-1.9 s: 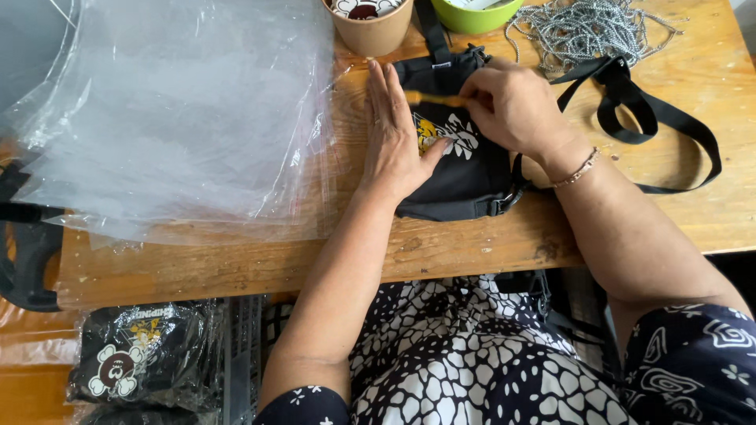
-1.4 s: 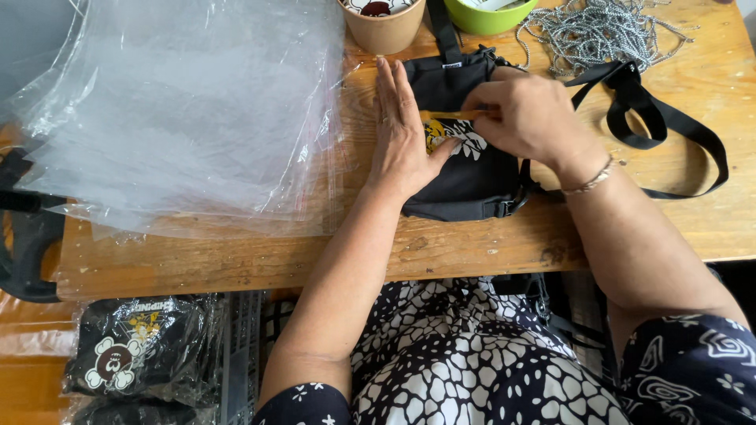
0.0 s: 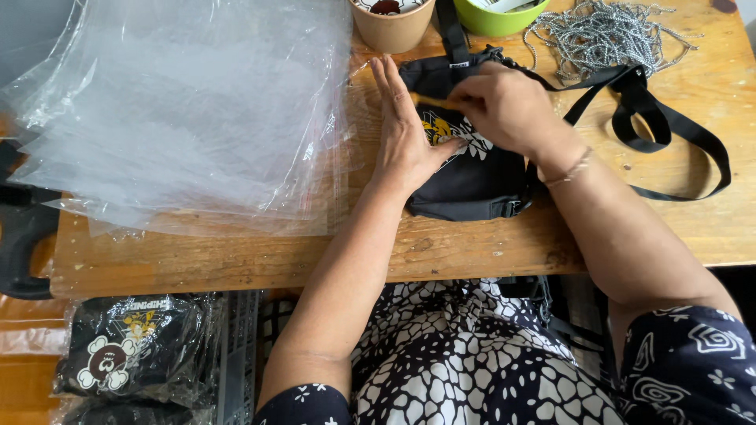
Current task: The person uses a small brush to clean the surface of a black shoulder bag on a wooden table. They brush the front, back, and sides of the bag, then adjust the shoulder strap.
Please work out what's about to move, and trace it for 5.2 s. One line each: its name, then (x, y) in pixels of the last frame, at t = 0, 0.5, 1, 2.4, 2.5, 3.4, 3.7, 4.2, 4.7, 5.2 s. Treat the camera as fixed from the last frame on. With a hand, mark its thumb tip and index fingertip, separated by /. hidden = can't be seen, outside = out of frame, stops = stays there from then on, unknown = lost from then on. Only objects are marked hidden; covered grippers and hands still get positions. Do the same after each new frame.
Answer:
orange toothbrush: (456, 105) (514, 55) (541, 67) (464, 168) (485, 176) (503, 169) (528, 159) (550, 99) (506, 150) (518, 100)
black shoulder bag with printed front and strap: (465, 139) (466, 137) (464, 139) (454, 133) (455, 133) (460, 130) (454, 131) (450, 143) stops
left hand: (465, 140)/(387, 61) (466, 136)/(416, 70) (465, 134)/(421, 87) (430, 89)/(426, 79) (438, 95)/(421, 84) (453, 137)/(431, 90) (448, 127)/(442, 88) (465, 133)/(450, 97) (462, 121)/(451, 99) (469, 127)/(451, 97)
right hand: (454, 105)/(450, 98) (542, 59)/(530, 53) (560, 73)/(556, 63) (486, 169)/(472, 166) (503, 170)/(497, 170) (530, 158)/(517, 163) (553, 151)/(537, 148) (579, 96)/(573, 89) (532, 145)/(522, 139) (539, 100)/(538, 96)

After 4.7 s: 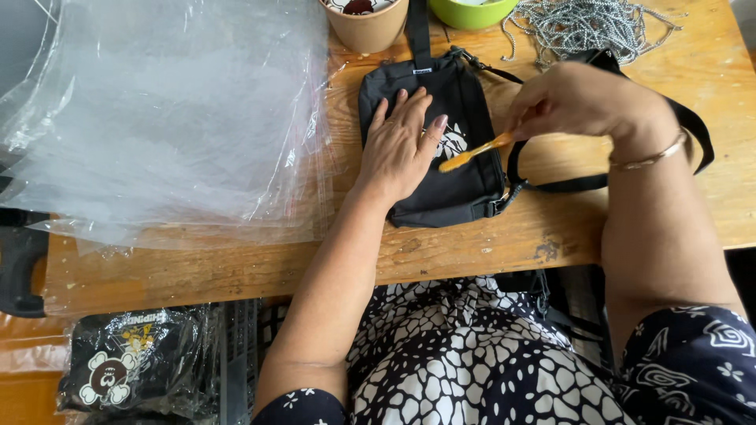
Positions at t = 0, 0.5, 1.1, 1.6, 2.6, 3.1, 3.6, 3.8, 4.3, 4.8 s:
orange toothbrush: (490, 145) (499, 93) (502, 94) (482, 107) (465, 115) (466, 89) (498, 39) (441, 100) (497, 41) (496, 19)
black shoulder bag with printed front and strap: (432, 142) (434, 143) (443, 142) (443, 143) (445, 142) (446, 140) (446, 140) (447, 143) (447, 142) (456, 141)
left hand: (441, 119)/(431, 96) (448, 125)/(431, 94) (453, 164)/(413, 115) (452, 166)/(392, 83) (454, 162)/(383, 74) (455, 162)/(380, 72) (453, 161)/(380, 80) (455, 162)/(375, 77) (454, 163)/(392, 82) (418, 118)/(363, 74)
right hand: (516, 139)/(505, 133) (521, 92)/(519, 88) (529, 97)/(529, 93) (515, 92)/(497, 101) (484, 116)/(486, 109) (478, 83)/(483, 83) (525, 48)/(522, 42) (447, 97)/(459, 96) (513, 52)/(522, 41) (491, 72)/(513, 56)

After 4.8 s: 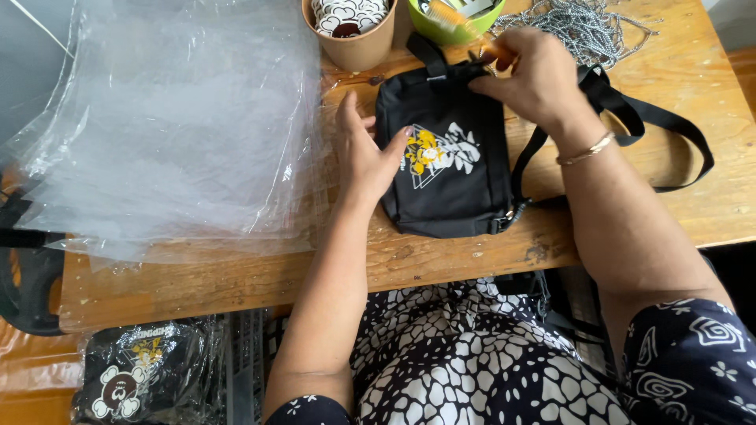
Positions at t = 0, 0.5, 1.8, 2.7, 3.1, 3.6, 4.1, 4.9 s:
orange toothbrush: (475, 35) (642, 37) (514, 80) (468, 147) (462, 151) (452, 137) (479, 78) (481, 65)
black shoulder bag with printed front and strap: (444, 151) (459, 118) (436, 147) (439, 150) (438, 150) (439, 156) stops
left hand: (406, 131)/(352, 92) (405, 123)/(387, 98) (413, 145)/(404, 109) (387, 158)/(380, 93) (385, 155)/(371, 89) (389, 159)/(372, 90) stops
right hand: (474, 84)/(494, 69) (566, 118)/(577, 86) (531, 86)/(539, 83) (486, 148)/(490, 143) (479, 154)/(482, 146) (459, 140)/(474, 129) (495, 79)/(503, 75) (490, 67)/(499, 65)

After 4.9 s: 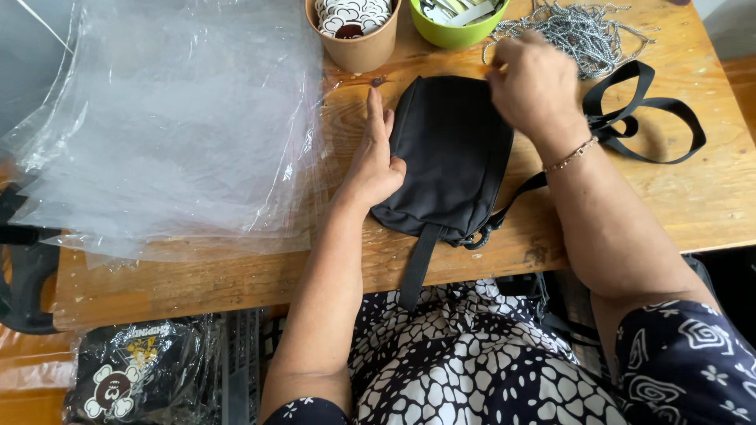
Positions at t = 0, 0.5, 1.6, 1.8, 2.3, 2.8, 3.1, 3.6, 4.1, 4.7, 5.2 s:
orange toothbrush: (482, 68) (471, 87) (424, 176) (436, 165) (473, 191) (459, 199) (501, 179) (508, 190) (527, 124) (483, 157) (511, 82)
left hand: (390, 164)/(372, 90) (388, 146)/(381, 94) (389, 142)/(401, 103) (389, 142)/(400, 103) (419, 142)/(408, 113) (414, 141)/(406, 113) (425, 135)/(415, 116) (433, 168)/(427, 128) (431, 168)/(423, 128) (429, 175)/(410, 111) (430, 173)/(401, 105)
right hand: (491, 71)/(499, 69) (489, 94)/(498, 90) (435, 177)/(434, 168) (450, 168)/(443, 155) (490, 186)/(507, 183) (468, 201)/(489, 196) (521, 187)/(526, 182) (527, 192)/(530, 189) (544, 129)/(553, 128) (497, 164)/(502, 150) (520, 85)/(531, 85)

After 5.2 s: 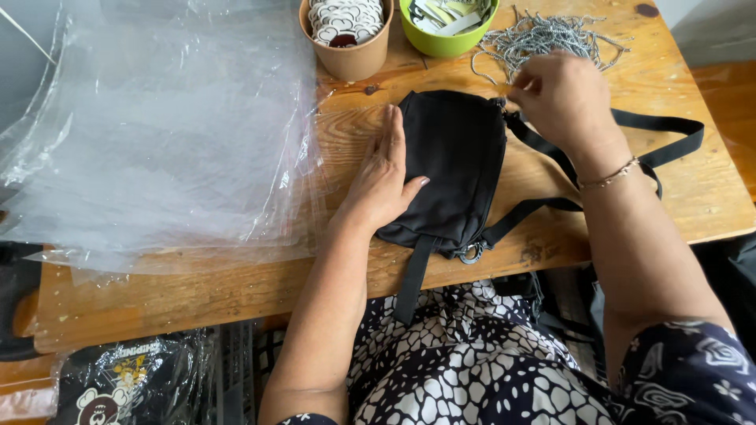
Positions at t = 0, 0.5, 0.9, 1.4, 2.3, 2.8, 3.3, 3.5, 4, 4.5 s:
orange toothbrush: (501, 90) (461, 115) (461, 140) (421, 165) (589, 81) (571, 50) (565, 113) (573, 109) (461, 122) (448, 119)
black shoulder bag with printed front and strap: (444, 171) (441, 169) (440, 170) (439, 170) (485, 112) (454, 106) (426, 115) (428, 116) (433, 121) (430, 125)
left hand: (426, 178)/(397, 112) (427, 177)/(387, 109) (427, 180)/(392, 106) (400, 156)/(379, 126) (393, 133)/(371, 92) (384, 121)/(392, 123) (380, 122)/(388, 124) (403, 144)/(364, 133) (390, 143)/(366, 141) (383, 145)/(362, 140)
right hand: (510, 92)/(520, 92) (470, 119)/(481, 116) (473, 143)/(477, 132) (430, 212)/(440, 175) (540, 141)/(556, 139) (595, 35)/(555, 91) (585, 86)/(541, 105) (564, 102)/(548, 108) (482, 139)/(469, 130) (460, 130)/(456, 124)

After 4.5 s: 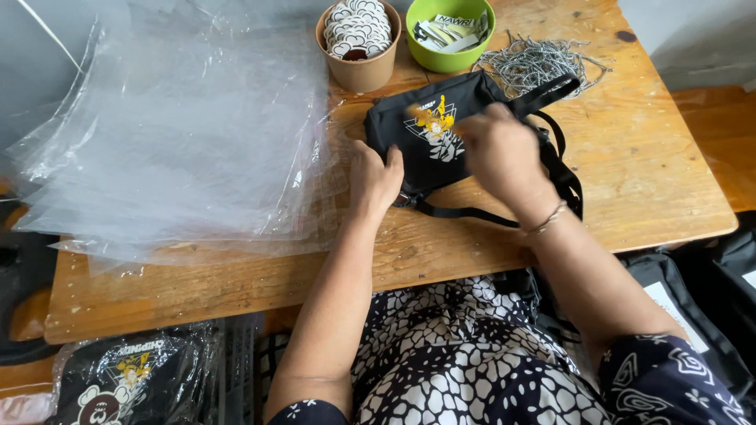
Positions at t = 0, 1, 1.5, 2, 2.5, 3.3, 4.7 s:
orange toothbrush: (451, 128) (425, 144) (443, 136) (476, 107) (490, 94) (523, 86) (547, 118)
black shoulder bag with printed front and strap: (435, 133) (438, 140) (437, 141) (436, 148) (436, 146) (440, 133) (412, 119)
left hand: (391, 151)/(371, 147) (428, 181)/(423, 153) (431, 169)/(420, 170) (434, 168)/(417, 164) (424, 165)/(412, 164) (456, 179)/(441, 173) (422, 155)/(408, 159)
right hand: (462, 137)/(459, 132) (440, 151)/(437, 143) (452, 139)/(454, 135) (480, 114)/(481, 110) (490, 107)/(496, 98) (519, 83)/(529, 101) (513, 139)/(521, 176)

